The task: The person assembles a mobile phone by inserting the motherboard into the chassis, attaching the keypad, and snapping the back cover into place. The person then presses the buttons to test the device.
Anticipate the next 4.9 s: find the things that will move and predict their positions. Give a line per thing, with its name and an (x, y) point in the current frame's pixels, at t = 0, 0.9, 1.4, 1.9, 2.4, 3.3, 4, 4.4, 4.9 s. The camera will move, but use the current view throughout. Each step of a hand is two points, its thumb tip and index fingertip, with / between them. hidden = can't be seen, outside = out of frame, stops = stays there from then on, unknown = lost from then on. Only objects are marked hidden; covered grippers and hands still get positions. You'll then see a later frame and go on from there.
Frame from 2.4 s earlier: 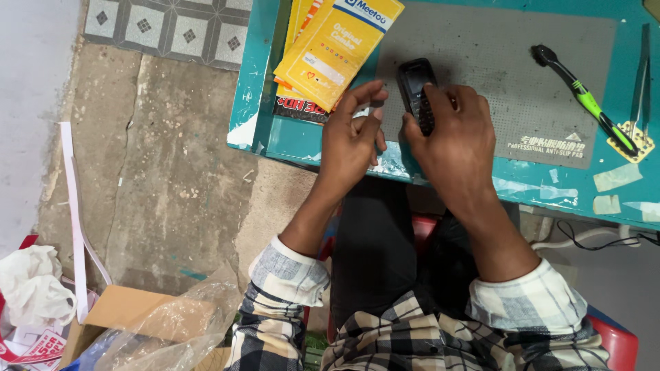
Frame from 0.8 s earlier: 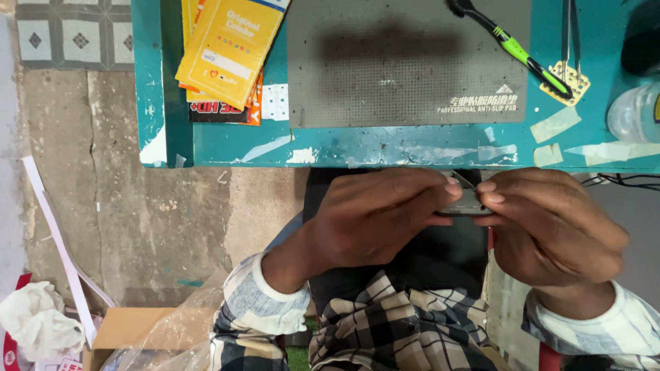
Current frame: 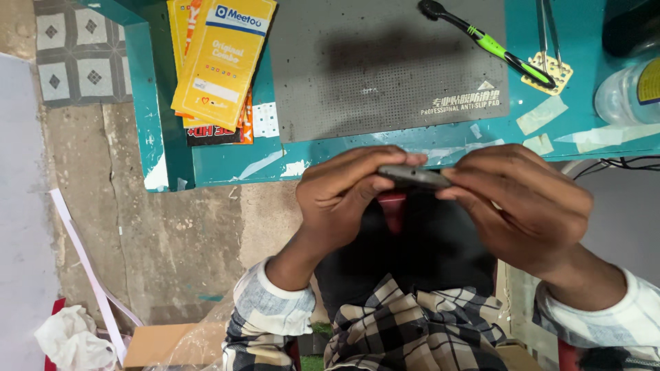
black and grey Samsung keypad phone: (417, 177) (409, 171) (413, 195) (418, 188) (419, 162) (442, 182) (436, 164) (434, 158) (440, 150)
left hand: (395, 178)/(402, 157) (360, 165)/(368, 146) (370, 196)/(368, 176) (369, 177)/(374, 162) (373, 146)/(381, 119) (396, 201)/(390, 177) (390, 179)/(390, 177) (412, 182)/(400, 165) (429, 185)/(413, 169)
right hand: (434, 188)/(447, 170) (460, 192)/(475, 166) (467, 215)/(483, 196) (471, 203)/(486, 186) (466, 189)/(472, 186) (471, 203)/(503, 173) (468, 173)/(494, 149) (465, 171)/(480, 148) (472, 151)/(484, 142)

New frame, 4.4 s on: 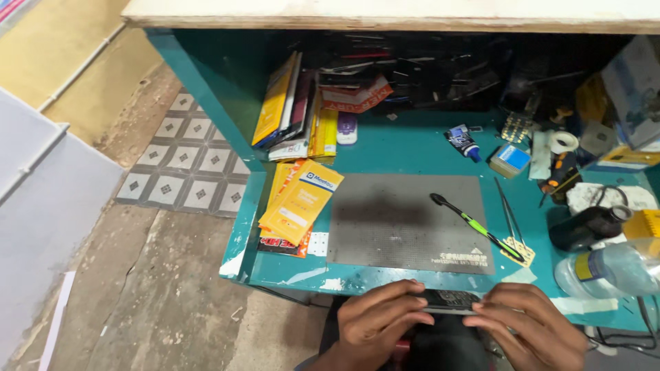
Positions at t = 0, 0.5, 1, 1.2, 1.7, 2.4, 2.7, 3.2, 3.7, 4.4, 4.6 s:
black and grey Samsung keypad phone: (445, 302) (450, 299) (450, 305) (452, 305) (455, 309) (458, 307) (456, 313) (459, 318) (463, 330) (449, 325) (447, 317)
left hand: (428, 319)/(420, 301) (442, 323)/(429, 306) (445, 326)/(432, 308) (447, 326)/(433, 309) (451, 333)/(438, 316) (452, 335)/(443, 322) (441, 337)/(439, 322) (438, 344)/(430, 316) (445, 358)/(438, 331) (437, 334)/(436, 328) (443, 333)/(433, 308)
right hand: (469, 320)/(480, 301) (475, 308)/(483, 301) (461, 319)/(475, 309) (461, 313)/(475, 306) (458, 321)/(470, 313) (457, 317)/(464, 318) (454, 331)/(467, 322) (466, 345)/(491, 322) (455, 351)/(473, 337) (457, 333)/(464, 327) (456, 322)/(470, 315)

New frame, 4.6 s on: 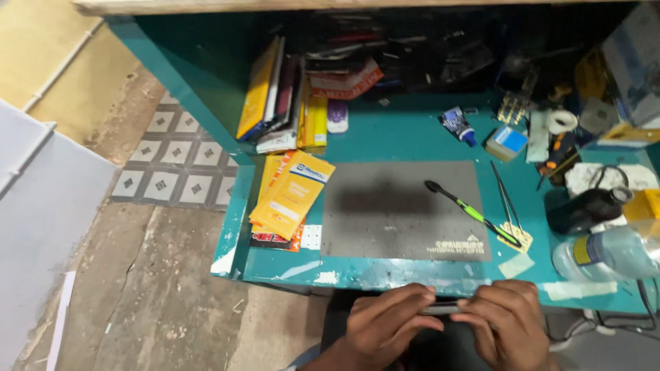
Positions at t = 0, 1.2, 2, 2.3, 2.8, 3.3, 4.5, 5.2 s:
black and grey Samsung keypad phone: (443, 305) (436, 277) (438, 294) (435, 287) (439, 290) (438, 299) (432, 289) (431, 298)
left hand: (439, 322)/(428, 297) (414, 293)/(429, 274) (421, 308)/(427, 298) (423, 303)/(432, 295) (432, 319)/(431, 303) (432, 311)/(426, 303) (423, 300)/(412, 285) (412, 295)/(411, 288)
right hand: (453, 309)/(467, 302) (443, 286)/(450, 273) (451, 299)/(460, 293) (455, 294)/(464, 288) (472, 312)/(473, 305) (462, 309)/(462, 299) (447, 295)/(457, 280) (444, 297)/(453, 282)

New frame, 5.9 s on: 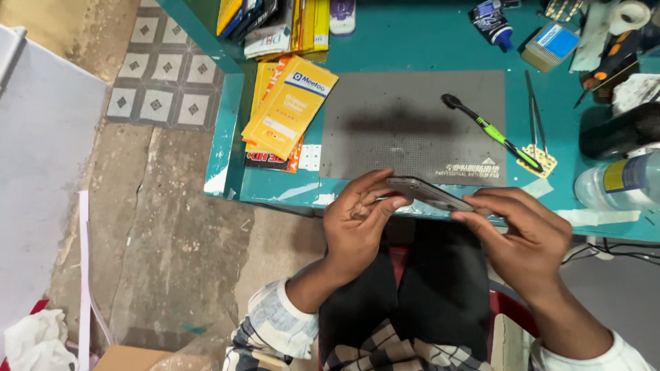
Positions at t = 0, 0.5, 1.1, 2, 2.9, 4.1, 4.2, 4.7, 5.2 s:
black and grey Samsung keypad phone: (429, 194) (437, 198) (440, 197) (434, 196) (429, 192) (431, 203) (434, 208) stops
left hand: (396, 202)/(389, 171) (404, 215)/(388, 170) (400, 217)/(391, 169) (401, 212)/(394, 181) (409, 212)/(424, 195) (410, 216)/(418, 205) (408, 219)/(418, 203) (422, 229)/(429, 209) (419, 222)/(421, 208)
right hand: (458, 212)/(473, 194) (466, 216)/(484, 206) (469, 222)/(491, 216) (459, 222)/(476, 207) (446, 215)/(450, 198) (453, 221)/(465, 203) (447, 222)/(460, 209) (458, 231)/(454, 216) (462, 217)/(474, 209)

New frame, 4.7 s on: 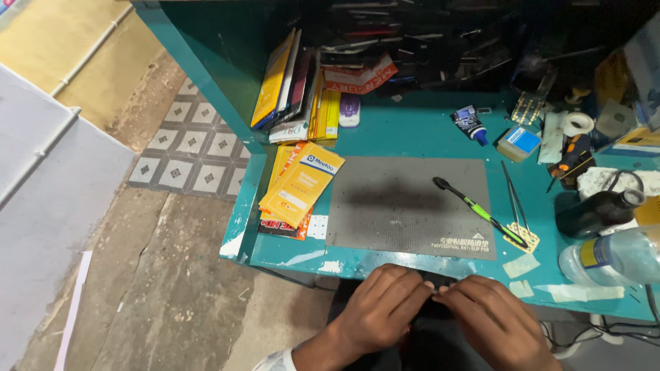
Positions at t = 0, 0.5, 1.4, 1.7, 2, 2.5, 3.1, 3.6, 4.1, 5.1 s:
left hand: (421, 301)/(427, 282) (418, 294)/(419, 280) (409, 295)/(418, 281) (416, 301)/(421, 287) (421, 302)/(427, 287) (406, 282)/(406, 276) (409, 299)/(418, 287) (417, 291)/(421, 279) (423, 299)/(421, 290) (422, 294)/(420, 281)
right hand: (456, 305)/(450, 289) (458, 291)/(468, 283) (443, 304)/(449, 292) (443, 303)/(447, 292) (448, 298)/(452, 291) (454, 293)/(465, 281) (437, 299)/(445, 288) (451, 296)/(463, 282) (454, 297)/(465, 282) (452, 297)/(457, 276)

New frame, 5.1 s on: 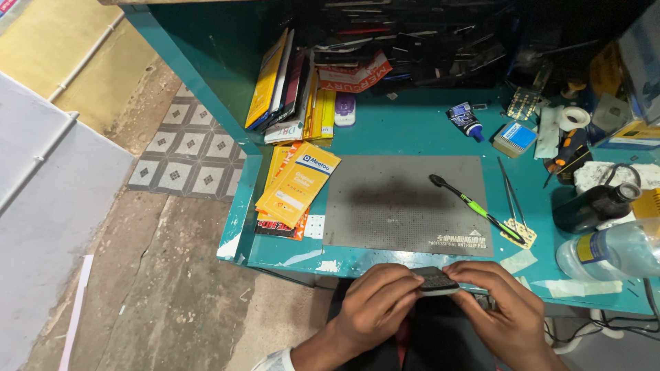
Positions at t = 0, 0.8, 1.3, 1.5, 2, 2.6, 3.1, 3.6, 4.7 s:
black and grey Samsung keypad phone: (433, 281) (435, 291) (437, 287) (434, 285) (434, 274) (433, 268) (433, 245) (423, 252) (420, 261)
thin metal screwdriver: (476, 290) (473, 296) (477, 296) (474, 290) (488, 300) hidden hidden hidden hidden
left hand: (419, 292)/(417, 280) (416, 290)/(414, 285) (415, 286)/(414, 279) (410, 286)/(410, 279) (413, 282)/(413, 268) (413, 278)/(413, 267) (404, 267)/(397, 233) (404, 272)/(400, 240) (399, 280)/(398, 250)
right hand: (450, 295)/(455, 274) (452, 293)/(452, 283) (459, 291)/(457, 282) (455, 294)/(455, 276) (455, 288)/(461, 272) (462, 280)/(471, 263) (463, 252)/(469, 246) (452, 270)/(457, 239) (446, 282)/(452, 249)

